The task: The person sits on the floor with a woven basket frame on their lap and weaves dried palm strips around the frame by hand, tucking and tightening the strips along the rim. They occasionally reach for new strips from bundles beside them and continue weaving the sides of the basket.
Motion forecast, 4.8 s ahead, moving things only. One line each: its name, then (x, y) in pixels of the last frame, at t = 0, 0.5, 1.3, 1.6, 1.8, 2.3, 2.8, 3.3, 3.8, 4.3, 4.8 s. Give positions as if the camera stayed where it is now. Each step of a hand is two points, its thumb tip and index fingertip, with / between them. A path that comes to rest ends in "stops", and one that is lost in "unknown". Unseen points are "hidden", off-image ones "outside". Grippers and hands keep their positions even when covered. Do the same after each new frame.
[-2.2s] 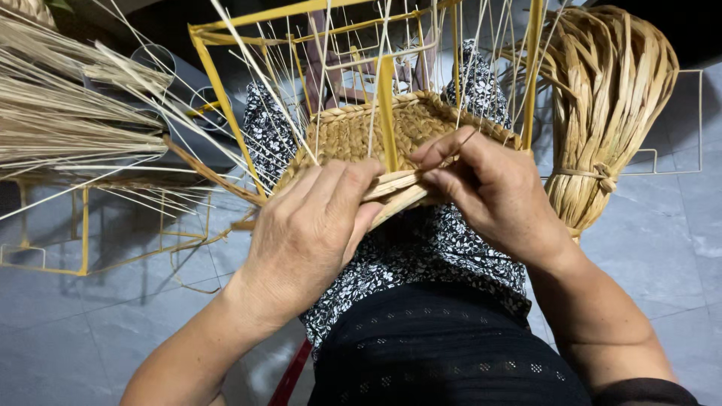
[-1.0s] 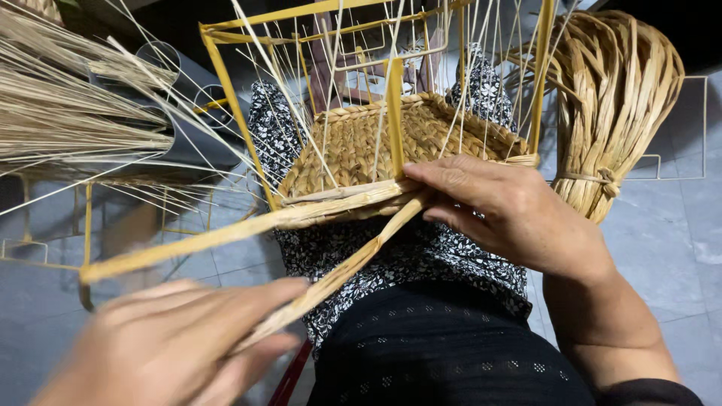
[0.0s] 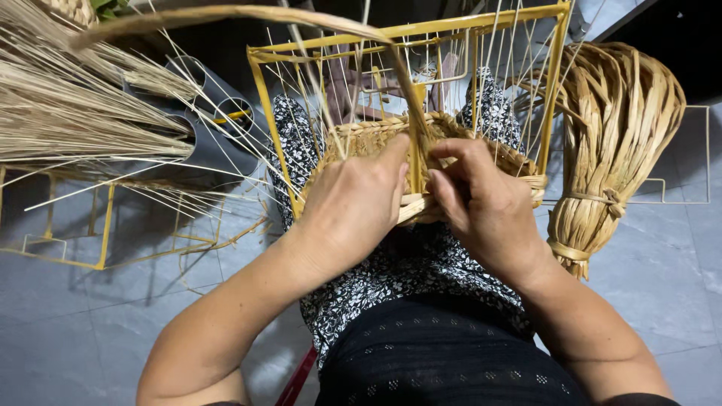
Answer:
woven basket with yellow frame: (415, 158) (415, 158) (408, 154) (402, 153) stops
long dried palm strip: (412, 206) (362, 238) (354, 242) (354, 242) (379, 228) (386, 212) (301, 210) (305, 165) (196, 172) (207, 182) (360, 212)
dried palm strip: (293, 17) (473, 62) (216, 229) (224, 234) (208, 246) (192, 241) (144, 213) (174, 221) (201, 228) (241, 219) (349, 245)
left hand: (401, 165)/(400, 151) (405, 160)/(398, 118) (212, 197)/(235, 193) (244, 315)/(248, 311) (350, 287)/(335, 234) (350, 215)/(345, 211) (391, 283)/(357, 248) (386, 179)/(394, 185) (341, 209)/(367, 171) (360, 215)/(354, 196) (347, 224)/(340, 212)
right hand: (433, 176)/(439, 153) (427, 182)/(427, 169) (478, 179)/(475, 157) (439, 183)/(433, 152) (435, 180)/(430, 148) (396, 217)/(388, 175) (395, 195)/(401, 181) (409, 187)/(410, 168) (393, 188)/(389, 177) (390, 208)/(381, 190) (396, 189)/(396, 184)

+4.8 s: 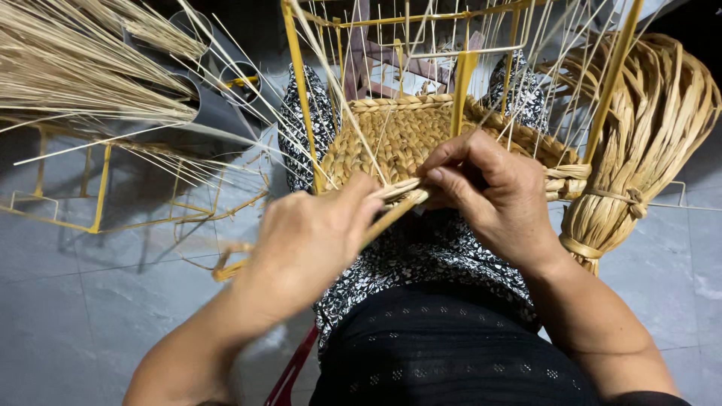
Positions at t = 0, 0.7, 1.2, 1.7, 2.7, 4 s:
long dried palm strip: (384, 193) (386, 182) (361, 198) (388, 202) (372, 219) (304, 180)
dried palm strip: (378, 228) (233, 237) (357, 182) (286, 76) (189, 173) (126, 199)
left hand: (378, 205)/(370, 192) (360, 221)/(369, 184) (382, 227)/(355, 197) (377, 179)/(370, 169) (355, 196)/(344, 154) (362, 219)/(345, 195)
right hand: (435, 171)/(435, 165) (435, 185)/(428, 147) (412, 184)/(415, 172) (416, 178)/(416, 161) (395, 184)/(387, 165) (383, 182)/(386, 172)

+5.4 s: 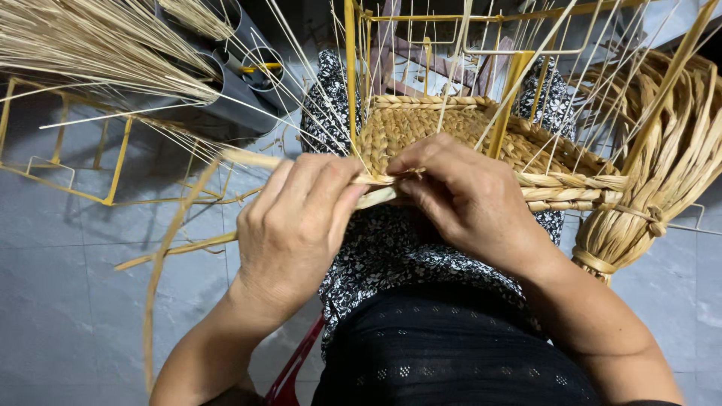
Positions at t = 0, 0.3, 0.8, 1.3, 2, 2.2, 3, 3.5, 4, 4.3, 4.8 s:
long dried palm strip: (220, 160) (354, 187) (378, 177) (359, 192) (362, 199) (363, 202) (356, 198) (309, 180) (276, 68) (248, 83) (336, 87)
dried palm strip: (197, 245) (360, 204) (386, 188) (234, 107) (301, 62) (208, 116) (358, 177) (281, 177) (195, 177) (228, 169) (325, 205)
left hand: (360, 189)/(353, 167) (341, 200)/(336, 184) (356, 210)/(371, 175) (361, 201)/(339, 185) (384, 154)/(400, 152) (361, 178)/(346, 128) (345, 213)/(339, 192) (317, 223)/(297, 199) (341, 154)/(342, 135) (344, 131)/(370, 103) (302, 163)/(310, 155)
right hand: (406, 181)/(400, 167) (409, 169)/(412, 165) (433, 159)/(427, 144) (390, 176)/(394, 165) (390, 161)/(392, 160) (382, 174)/(378, 162) (396, 159)/(400, 155) (359, 189)/(360, 172) (370, 161)/(376, 145) (360, 174)/(364, 164) (448, 147)/(429, 132)

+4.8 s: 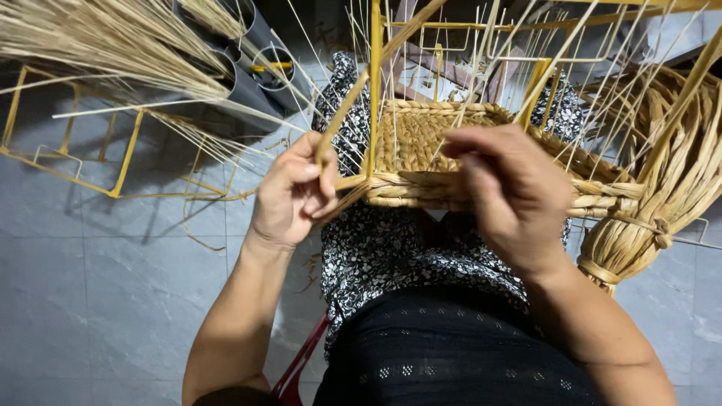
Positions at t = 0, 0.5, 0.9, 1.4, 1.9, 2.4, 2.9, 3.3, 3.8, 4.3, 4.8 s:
woven basket with yellow frame: (491, 144) (490, 142) (490, 154) (492, 185) (498, 188) (501, 188) (506, 184) (507, 189) (512, 188) (510, 190) (518, 197)
long dried palm strip: (359, 88) (263, 169) (278, 163) (305, 225) (302, 229) (305, 215) (321, 223) (325, 221) (329, 215) (325, 219) (337, 224)
dried palm strip: (342, 204) (323, 195) (328, 201) (320, 233) (308, 274) (306, 262) (321, 263) (333, 264) (342, 258) (313, 266) (323, 270)
left hand: (321, 161)/(329, 154) (204, 157)/(238, 145) (268, 183)/(281, 198) (412, 263)/(408, 236) (420, 262)/(430, 230) (421, 261)/(431, 241) (441, 255)/(451, 235) (456, 257)/(473, 230) (464, 259)/(471, 247) (425, 217)/(412, 216) (441, 233)/(431, 227)
right hand: (471, 151)/(453, 135) (670, 170)/(686, 145) (654, 190)/(644, 161) (637, 217)/(655, 195) (441, 206)/(445, 185) (427, 194)/(432, 191) (453, 201)/(465, 206) (532, 201)/(537, 193) (462, 200)/(478, 207) (632, 215)/(616, 212) (474, 233)/(478, 213)

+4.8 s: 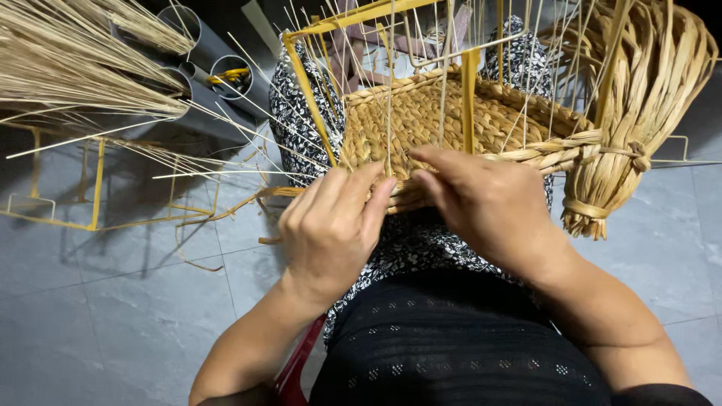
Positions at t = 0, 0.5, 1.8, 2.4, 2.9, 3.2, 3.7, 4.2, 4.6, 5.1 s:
woven basket with yellow frame: (453, 126) (459, 120) (460, 127) (476, 124) (466, 128) (467, 126) (461, 127) (421, 134) (424, 131) (481, 79)
long dried palm strip: (276, 192) (293, 185) (315, 188) (329, 184) (320, 187) (321, 188) (311, 189) (287, 196) (308, 199) (305, 130)
dried palm strip: (271, 240) (286, 233) (328, 225) (342, 220) (334, 224) (333, 225) (302, 233) (233, 270) (216, 240) (300, 145)
left hand: (386, 182)/(374, 177) (409, 185)/(407, 169) (507, 158)/(493, 145) (547, 192)/(554, 140) (562, 170)/(574, 132) (579, 149)/(574, 131) (424, 224)/(423, 214) (336, 225)/(323, 208) (329, 202)/(322, 194) (208, 165)/(226, 164)
right hand: (420, 175)/(418, 153) (521, 129)/(512, 120) (536, 126)/(540, 101) (645, 101)/(640, 103) (583, 118)/(584, 110) (635, 107)/(629, 102) (624, 135)/(609, 130) (354, 207)/(341, 184) (335, 207)/(334, 189) (415, 79)/(416, 69)

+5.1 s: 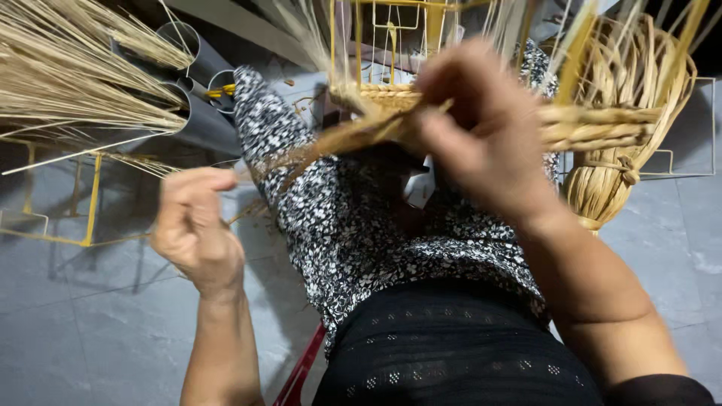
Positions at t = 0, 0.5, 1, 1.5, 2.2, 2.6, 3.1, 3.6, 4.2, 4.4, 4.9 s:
woven basket with yellow frame: (485, 101) (360, 41) (393, 96) (409, 91) (416, 86) (425, 77) (413, 82) (409, 86) (417, 80) (423, 83) (466, 51)
long dried palm strip: (316, 149) (455, 151) (476, 169) (497, 173) (489, 170) (494, 179) (489, 172) (494, 170) (515, 163) (513, 163) (541, 132)
dried palm strip: (310, 164) outside (521, 42) (490, 119) (561, 26) (501, 83) (495, 95) (457, 113) (466, 120) (467, 117) (500, 82)
left hand: (216, 183)/(233, 181) (168, 90)/(183, 63) (256, 126)/(252, 125) (270, 136)/(260, 131) (544, 81)/(551, 65) (557, 97)/(581, 71) (476, 99)/(482, 91) (269, 55)/(257, 43) (269, 111)/(274, 110) (270, 107)/(273, 106) (391, 80)/(395, 63)
right hand: (421, 101)/(423, 92) outside (542, 78)/(539, 65) (552, 89)/(548, 71) (556, 81)/(554, 73) (542, 89)/(537, 79) (539, 74)/(547, 66) (543, 73)/(551, 63) (544, 75)/(548, 64) (555, 84)/(559, 73) (632, 126)/(649, 118)

